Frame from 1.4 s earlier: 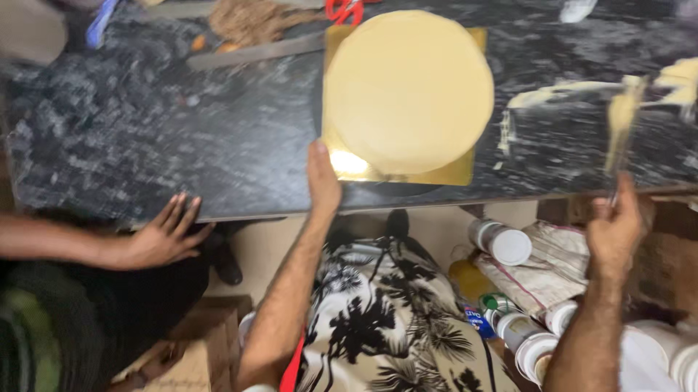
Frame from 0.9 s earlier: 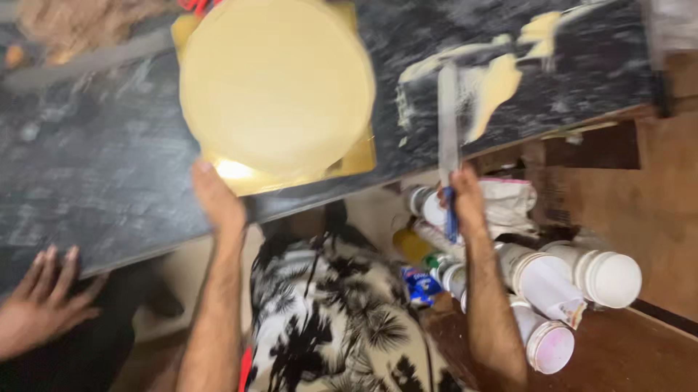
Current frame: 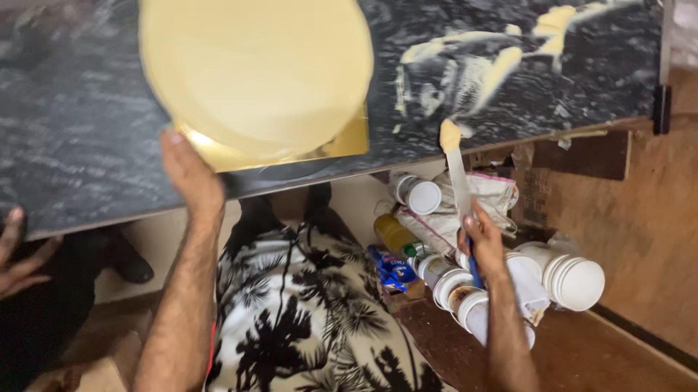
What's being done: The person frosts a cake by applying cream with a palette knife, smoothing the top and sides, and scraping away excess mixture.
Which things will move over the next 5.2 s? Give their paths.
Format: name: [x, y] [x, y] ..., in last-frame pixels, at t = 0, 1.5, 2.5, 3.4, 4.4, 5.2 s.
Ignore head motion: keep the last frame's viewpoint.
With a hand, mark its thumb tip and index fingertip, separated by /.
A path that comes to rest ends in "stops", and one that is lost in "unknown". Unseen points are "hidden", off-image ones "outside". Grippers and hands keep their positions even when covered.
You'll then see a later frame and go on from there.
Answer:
round yellow frosted cake on gold board: [257, 59] [232, 80] [322, 61] [264, 68] [245, 81] [256, 32]
dark round cake turntable: hidden [217, 72] [298, 79] [246, 81] [223, 85] [241, 52]
palette knife with blue handle: [462, 203] [299, 12] [277, 20] outside [315, 144] [426, 128]
left hand: [176, 136]/[191, 126] [222, 110]/[232, 107] [330, 175]/[313, 158] [267, 155]/[267, 152] [194, 116]/[219, 90] [202, 109]/[241, 97]
right hand: [470, 221]/[474, 202] [321, 51]/[308, 22] [295, 33]/[274, 15] [344, 36]/[319, 13] [340, 169]/[310, 140] [364, 191]/[352, 164]

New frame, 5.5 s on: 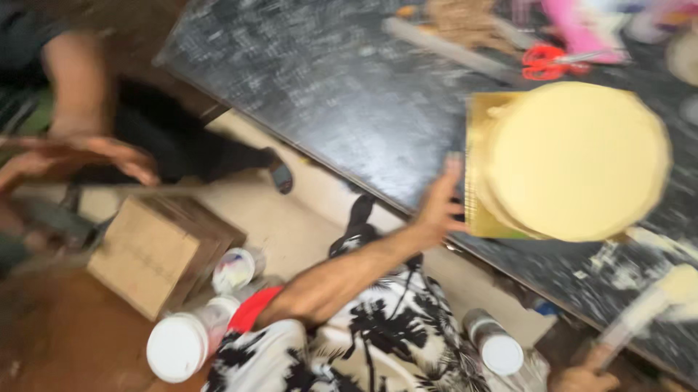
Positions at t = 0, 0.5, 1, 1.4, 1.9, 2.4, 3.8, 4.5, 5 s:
round yellow frosted cake on gold board: [574, 162] [541, 151] [545, 154] [558, 154] [558, 154] [570, 143] [565, 160] [578, 159] [562, 170]
dark round cake turntable: [536, 159] [524, 164] [526, 167] [540, 168] [541, 166] [545, 155] [540, 167] [549, 169] [538, 178]
palette knife with blue handle: [630, 324] outside [632, 247] [562, 230] [549, 232] [546, 221] [566, 240] [597, 242] [630, 256]
left hand: [450, 161]/[456, 169] [438, 161]/[449, 165] [427, 209]/[444, 176] [457, 249]/[473, 215] [454, 251]/[473, 210] [455, 249]/[471, 208] [443, 217]/[453, 181] [457, 253]/[479, 221] [432, 141]/[447, 141]
right hand: [537, 351]/[550, 326] [633, 373]/[685, 345] [609, 289]/[633, 265] [560, 279]/[576, 247] [542, 277]/[559, 248] [545, 273]/[560, 243] [549, 283]/[565, 253] [579, 289]/[600, 261] [607, 298]/[628, 273]

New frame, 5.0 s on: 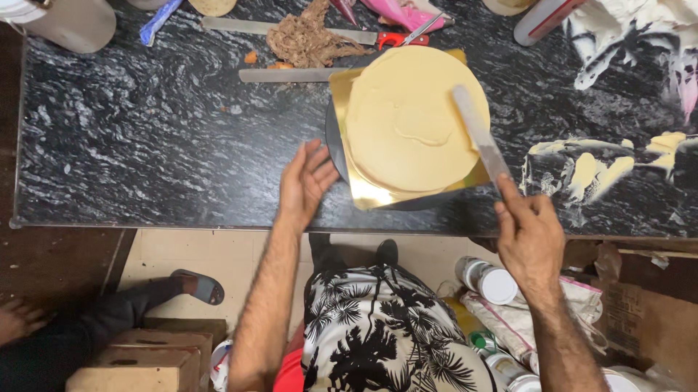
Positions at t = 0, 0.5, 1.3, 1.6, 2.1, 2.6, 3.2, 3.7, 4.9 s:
round yellow frosted cake on gold board: [418, 119] [413, 119] [412, 111] [414, 113] [412, 110] [408, 112] [409, 109] [394, 130] [376, 134]
dark round cake turntable: [405, 134] [398, 135] [397, 129] [399, 130] [405, 126] [398, 128] [398, 126] [398, 139] [376, 142]
palette knife with blue handle: [494, 163] [479, 167] [454, 177] [447, 174] [417, 178] [549, 192] [587, 175] [635, 256] [675, 214]
left hand: [301, 149]/[318, 141] [324, 151]/[335, 147] [395, 253]/[405, 216] [359, 199]/[360, 177] [363, 233]/[362, 196] [316, 168]/[323, 156] [329, 188]/[321, 171] [309, 202]/[301, 184] [301, 209]/[292, 194]
right hand: [497, 206]/[500, 178] [485, 207]/[484, 180] [463, 216]/[461, 186] [458, 215]/[456, 185] [427, 221]/[425, 187] [532, 223]/[523, 215] [570, 226]/[592, 193] [626, 272]/[641, 267] [636, 248]/[642, 240]

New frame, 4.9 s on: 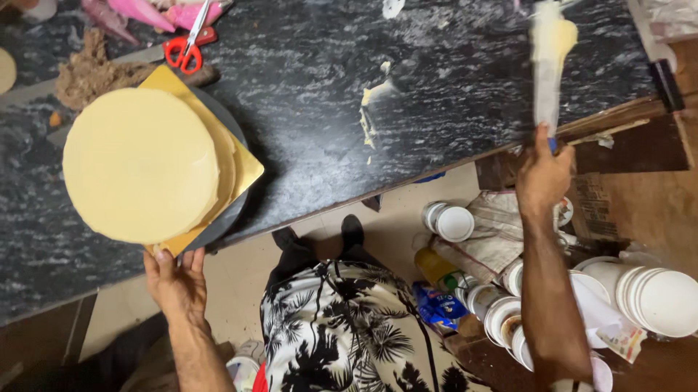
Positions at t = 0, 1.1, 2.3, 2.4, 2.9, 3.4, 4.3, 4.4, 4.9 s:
round yellow frosted cake on gold board: [146, 166] [75, 174] [110, 141] [118, 130] [103, 138] stops
dark round cake turntable: [168, 168] [112, 180] [134, 150] [142, 139] [129, 147] stops
palette knife with blue handle: [546, 98] [428, 103] [408, 92] stops
small rectangular metal scraper: hidden hidden outside [285, 2] [367, 158] [342, 205] [210, 241] [218, 253] [275, 226]
crumpled brown cloth: [94, 74] [94, 74] [94, 74] [94, 74] [64, 63] outside [200, 258] [198, 262] [141, 242]
left hand: [160, 250]/[153, 237] [142, 241]/[158, 223] [145, 228]/[147, 217] [150, 212]/[160, 198] [53, 54]/[8, 29] outside [193, 250]/[170, 245] [195, 256]/[180, 250] [68, 266]/[107, 232]
right hand: [514, 151]/[522, 139] [426, 151]/[425, 133] outside [297, 3]/[299, 1] [375, 152]/[379, 147] [343, 221]/[353, 195] [218, 249]/[221, 246] [214, 258]/[224, 259] [275, 229]/[288, 230]

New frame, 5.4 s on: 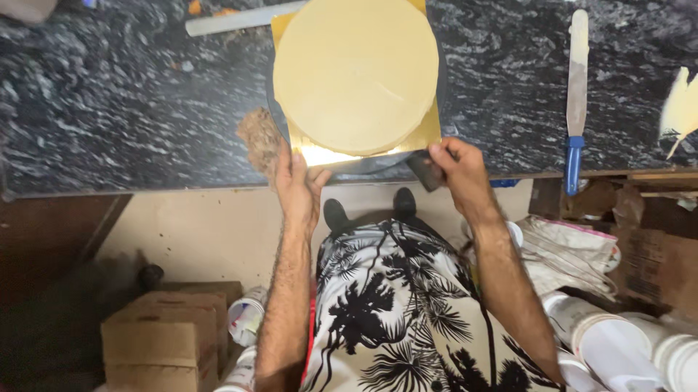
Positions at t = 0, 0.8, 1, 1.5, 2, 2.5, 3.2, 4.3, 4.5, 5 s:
round yellow frosted cake on gold board: [356, 74] [343, 70] [344, 73] [343, 68] [349, 72] [357, 70] [351, 72] [353, 68] [350, 72] [357, 71]
dark round cake turntable: [358, 94] [338, 92] [339, 93] [344, 86] [354, 90] [359, 87] [357, 86] [357, 85] [355, 90] [361, 90]
small rectangular metal scraper: [426, 170] [473, 143] [508, 123] [446, 107] [444, 107] [447, 105] [443, 104] [438, 106] stops
crumpled brown cloth: [262, 139] [260, 154] stops
left hand: [296, 154]/[288, 135] [320, 177]/[313, 163] [359, 209]/[353, 176] [344, 223]/[345, 179] [342, 213]/[328, 170] [329, 203]/[307, 162] [344, 225]/[339, 178] [351, 231]/[350, 186] [323, 213]/[311, 172] [342, 221]/[335, 174]
right hand: [431, 149]/[427, 152] [476, 145]/[492, 117] [510, 131]/[524, 114] [446, 129]/[444, 118] [440, 128]/[440, 116] [443, 127]/[444, 113] [441, 127]/[443, 113] [443, 135]/[445, 115] [444, 139]/[446, 116] [448, 140]/[451, 117]

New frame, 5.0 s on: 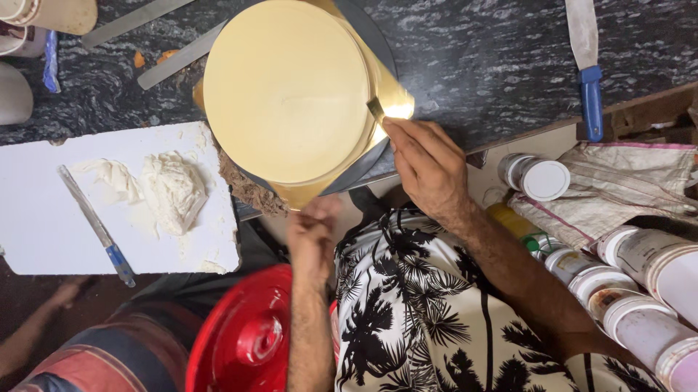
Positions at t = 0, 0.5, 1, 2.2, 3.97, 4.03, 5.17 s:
round yellow frosted cake on gold board: [287, 91] [288, 87] [282, 90] [257, 79] [242, 76] stops
dark round cake turntable: [304, 105] [306, 102] [302, 101] [275, 99] [263, 94] stops
small rectangular metal scraper: [378, 112] [378, 112] [373, 117] [467, 63] hidden hidden hidden
crumpled brown cloth: [249, 188] [249, 188] [249, 188] [249, 188] [232, 144] [235, 149] [331, 208]
white triangular plastic scraper: hidden hidden hidden outside hidden [537, 77] [345, 203]
left hand: [331, 236]/[317, 188] [335, 240]/[321, 192] [328, 234]/[312, 189] [270, 169]/[283, 156] [270, 158]/[229, 138] [274, 158]/[235, 133] [328, 187]/[320, 178]
right hand: [399, 141]/[389, 119] [397, 143]/[389, 119] [391, 146]/[385, 124] [481, 52]/[479, 43] unknown

